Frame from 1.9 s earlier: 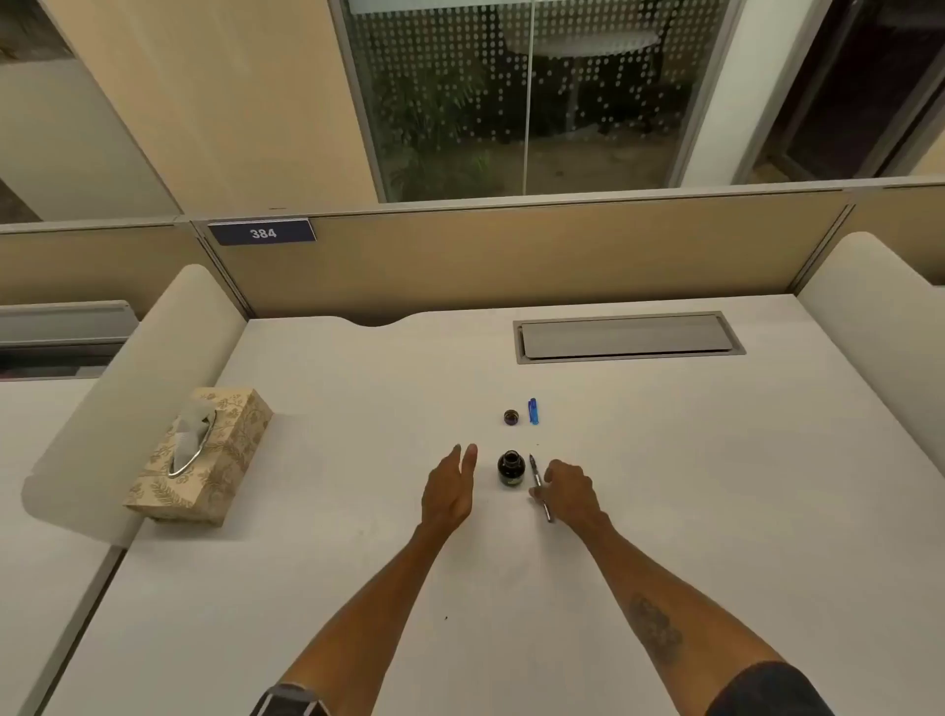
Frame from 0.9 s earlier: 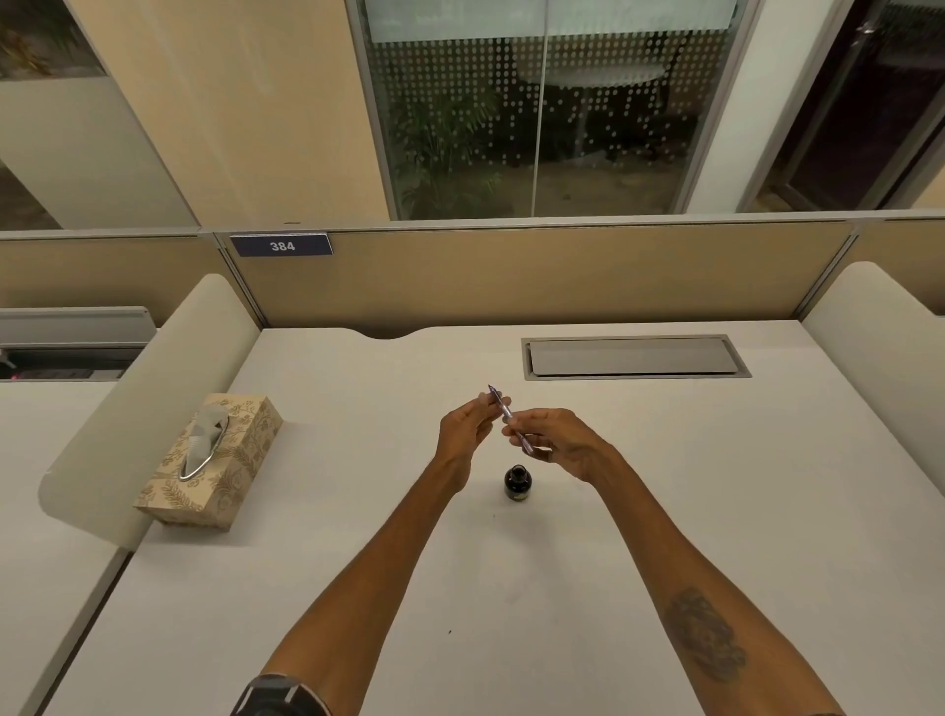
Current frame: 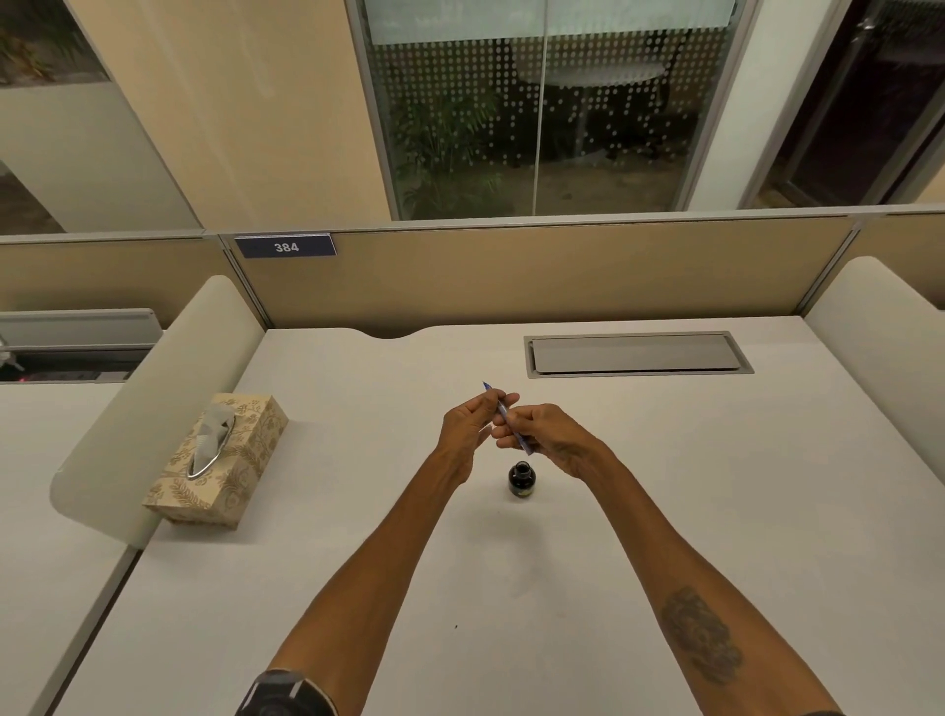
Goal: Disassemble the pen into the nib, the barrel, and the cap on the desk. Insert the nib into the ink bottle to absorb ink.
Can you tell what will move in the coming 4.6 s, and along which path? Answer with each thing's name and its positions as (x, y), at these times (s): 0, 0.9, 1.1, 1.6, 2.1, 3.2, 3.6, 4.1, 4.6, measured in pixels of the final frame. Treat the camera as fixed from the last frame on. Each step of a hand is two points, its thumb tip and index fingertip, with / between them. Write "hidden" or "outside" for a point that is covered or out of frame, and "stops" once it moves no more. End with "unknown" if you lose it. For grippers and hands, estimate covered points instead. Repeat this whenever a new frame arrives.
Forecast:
pen nib section with red-tipped converter: (493, 394) (490, 388) (490, 390) (491, 389) (488, 388) (510, 405) (541, 435) (538, 452) (531, 453)
blue and silver pen barrel: (520, 435) (519, 416) (519, 421) (520, 421) (523, 427) (568, 424) (589, 424) (569, 438) (548, 446)
left hand: (496, 395)/(511, 401) (492, 390)/(508, 390) (490, 392)/(506, 392) (491, 389)/(507, 391) (488, 386)/(501, 390) (497, 405)/(509, 402) (484, 438)/(493, 433) (509, 479)/(513, 455) (528, 470)/(521, 454)
right hand: (506, 418)/(497, 426) (510, 403)/(501, 412) (507, 402)/(498, 411) (510, 402)/(500, 413) (507, 413)/(502, 411) (546, 408)/(543, 414) (571, 423)/(565, 428) (551, 437)/(551, 444) (537, 440)/(539, 443)

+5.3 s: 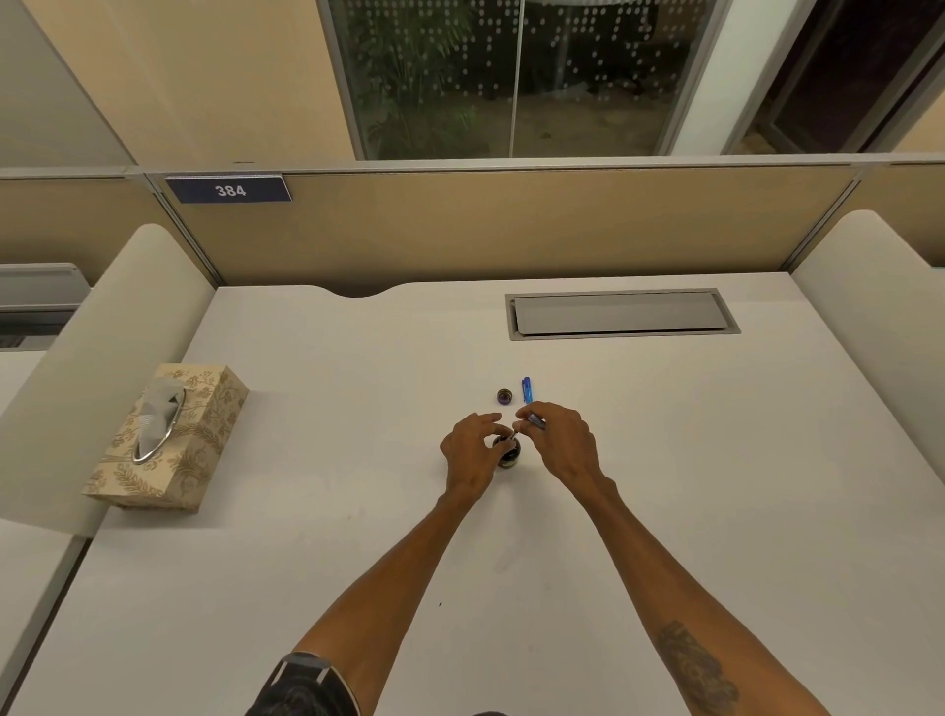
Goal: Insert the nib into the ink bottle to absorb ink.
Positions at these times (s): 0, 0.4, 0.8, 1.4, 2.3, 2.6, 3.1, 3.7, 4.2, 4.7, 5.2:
right hand: (519, 417)/(524, 414) (523, 411)/(536, 422) (523, 414)/(534, 415) (531, 417)/(533, 415) (529, 412)/(541, 425) (534, 411)/(553, 432) (530, 405)/(545, 424) (529, 409)/(540, 419) stops

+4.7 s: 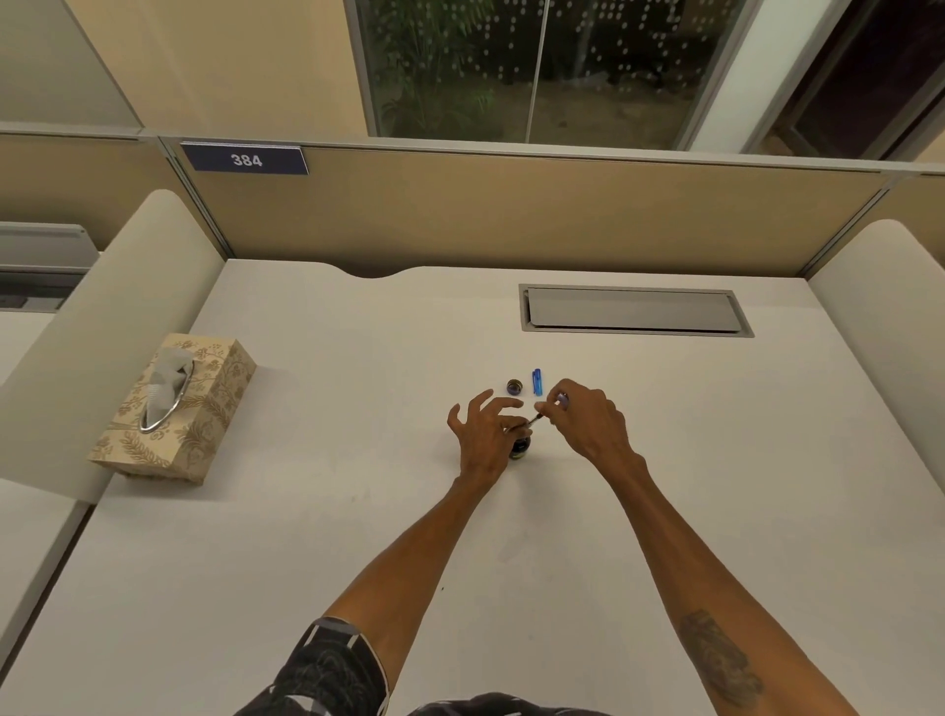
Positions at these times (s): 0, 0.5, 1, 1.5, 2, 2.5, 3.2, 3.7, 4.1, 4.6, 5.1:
right hand: (545, 400)/(555, 408) (546, 396)/(560, 409) (552, 397)/(563, 406) (552, 401)/(561, 406) (551, 404)/(562, 408) (553, 406)/(565, 408) (549, 408)/(561, 410) (550, 406)/(558, 405) (557, 404)/(563, 407) (558, 403)/(560, 408) (567, 391)/(563, 399)

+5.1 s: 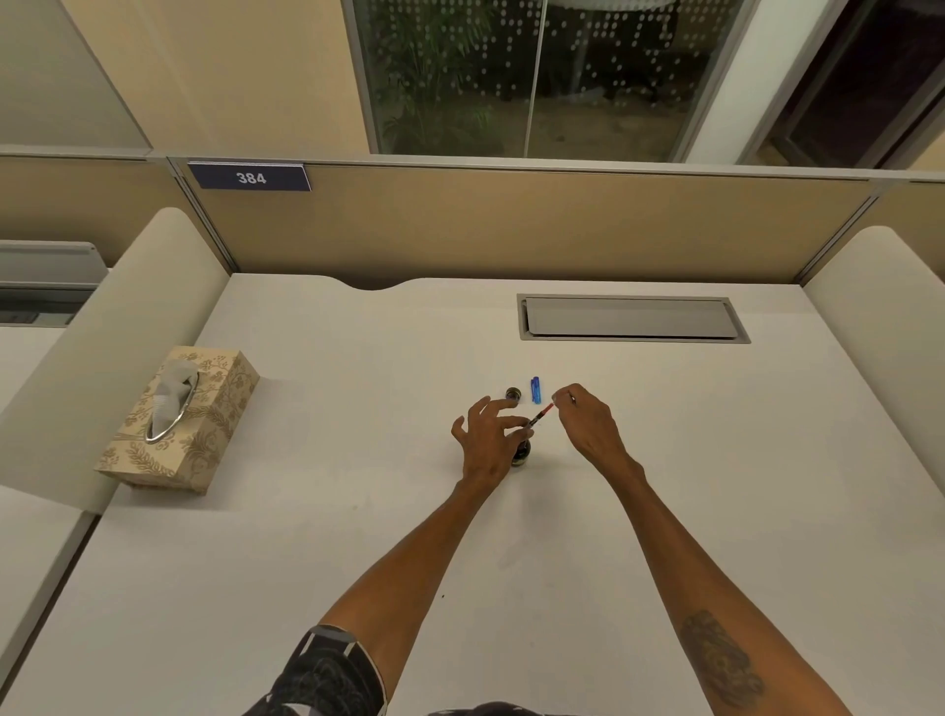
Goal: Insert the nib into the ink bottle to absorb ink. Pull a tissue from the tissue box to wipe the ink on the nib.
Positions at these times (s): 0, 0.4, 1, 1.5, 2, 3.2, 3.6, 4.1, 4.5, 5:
pen nib section with red-tipped converter: (536, 418) (535, 426) (536, 430) (541, 416) (502, 384) (271, 429) (189, 446) (171, 446) (176, 451) (180, 452)
blue and silver pen barrel: (571, 399) (563, 408) (569, 413) (592, 409) (549, 428) (363, 405) (266, 382) (169, 401) (168, 407) (157, 381)
white tissue: (171, 393) (171, 393) (171, 393) (171, 393) (171, 393) (171, 393) (171, 393) (171, 393) (161, 420) (158, 409)
left hand: (527, 429)/(527, 425) (533, 429)/(530, 426) (500, 418)/(502, 415) (494, 416)/(482, 410) (495, 403)/(495, 395) (261, 414)/(271, 421) (163, 431)/(167, 423) (144, 431)/(146, 426) (150, 438)/(153, 432) (155, 438)/(148, 430)
right hand: (563, 397)/(559, 405) (544, 416)/(547, 419) (554, 420)/(551, 425) (568, 412)/(565, 415) (525, 403)/(521, 401) (331, 402)/(322, 393) (243, 398)/(237, 381) (187, 401)/(135, 406) (172, 412)/(165, 418) (174, 376)/(170, 384)

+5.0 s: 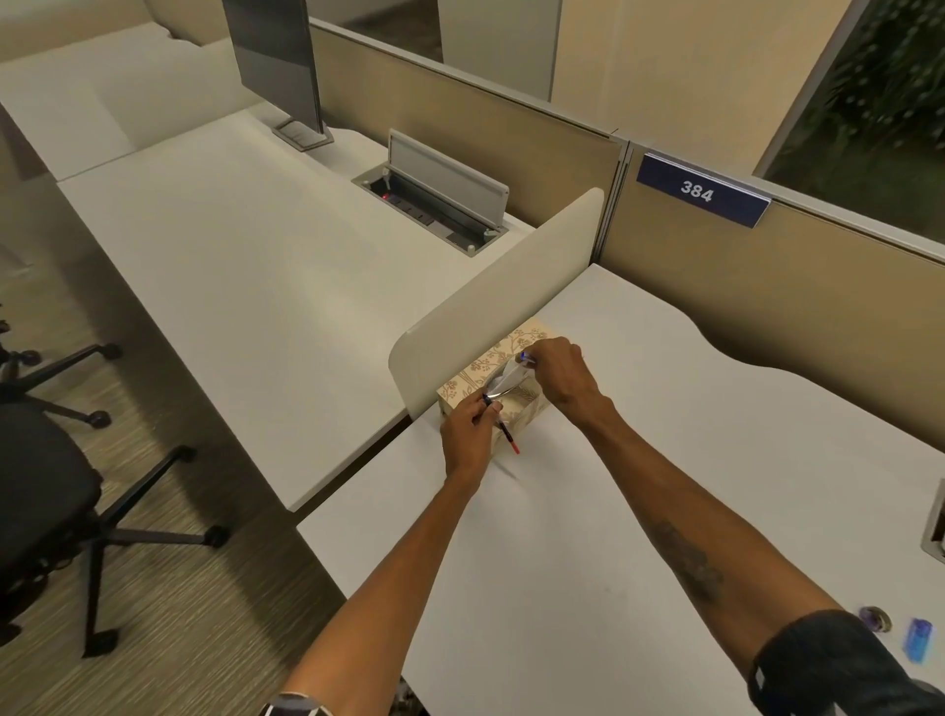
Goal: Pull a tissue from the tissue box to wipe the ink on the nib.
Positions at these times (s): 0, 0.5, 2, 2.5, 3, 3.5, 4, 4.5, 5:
pen nib section with red-tipped converter: (503, 428) (506, 430) (506, 431) (540, 433) (750, 509) (862, 558) outside outside outside
blue and silver pen barrel: (524, 357) (555, 356) (549, 327) (666, 375) (863, 455) outside outside outside outside
white tissue: (506, 378) (520, 374) (542, 373) (628, 409) (796, 520) (876, 550) outside outside outside
left hand: (496, 406)/(491, 392) (501, 408)/(496, 390) (501, 408)/(491, 394) (544, 407)/(531, 382) (771, 490)/(763, 466) (892, 535)/(871, 517) outside outside outside
right hand: (541, 362)/(530, 364) (568, 363)/(552, 360) (553, 332)/(559, 326) (658, 390)/(657, 398) (795, 447)/(803, 440) outside outside outside outside

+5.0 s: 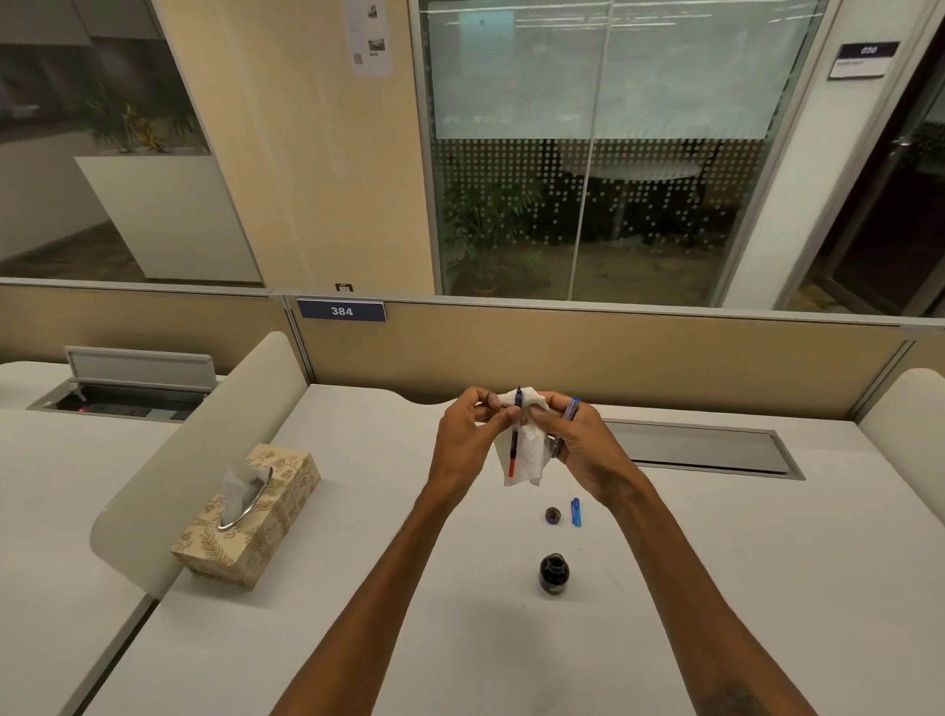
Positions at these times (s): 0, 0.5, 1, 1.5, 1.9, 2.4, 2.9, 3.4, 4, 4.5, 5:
pen nib section with red-tipped converter: (515, 437) (524, 431) (525, 428) (531, 431) (536, 427) (534, 430) (538, 429) (546, 429) (546, 428) (550, 423) (558, 414)
blue and silver pen barrel: (569, 415) (580, 415) (583, 411) (593, 409) (603, 403) (610, 399) (611, 394) (618, 395) (611, 395) (620, 394) (628, 396)
white tissue: (527, 437) (535, 429) (538, 427) (547, 409) (554, 412) (545, 418) (551, 405) (557, 401) (564, 405) (567, 401) (577, 402)
left hand: (515, 407)/(496, 412) (525, 399)/(509, 404) (529, 399)/(508, 415) (534, 406)/(509, 422) (535, 401)/(513, 419) (536, 404)/(513, 420) (542, 402)/(523, 416) (556, 397)/(524, 412) (556, 398)/(533, 407) (558, 400)/(546, 402) (561, 397)/(558, 379)
right hand: (533, 407)/(518, 399) (548, 403)/(534, 386) (553, 400)/(540, 382) (564, 392)/(557, 377) (571, 400)/(568, 385) (561, 398)/(560, 382) (572, 391)/(556, 389) (574, 392)/(562, 381) (570, 386)/(557, 383) (578, 386)/(568, 381) (587, 385)/(580, 377)

